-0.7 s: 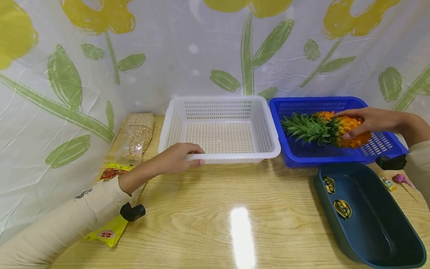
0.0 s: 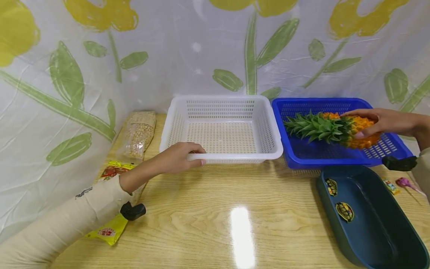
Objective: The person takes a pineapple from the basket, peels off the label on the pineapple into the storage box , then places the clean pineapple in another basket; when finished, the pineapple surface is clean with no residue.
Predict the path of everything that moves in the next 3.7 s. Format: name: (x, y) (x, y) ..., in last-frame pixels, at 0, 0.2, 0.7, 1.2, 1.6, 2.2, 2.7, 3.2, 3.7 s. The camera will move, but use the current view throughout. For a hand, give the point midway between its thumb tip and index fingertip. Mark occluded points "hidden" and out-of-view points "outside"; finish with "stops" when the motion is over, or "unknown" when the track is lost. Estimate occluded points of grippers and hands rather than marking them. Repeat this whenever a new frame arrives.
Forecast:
orange pineapple with green leaves: (347, 132) (347, 136) (338, 141) (334, 144) (332, 145) (331, 147) stops
right hand: (339, 125) (339, 128) (329, 134) (327, 135) (325, 137) (324, 140) (324, 138) (324, 138) (325, 133)

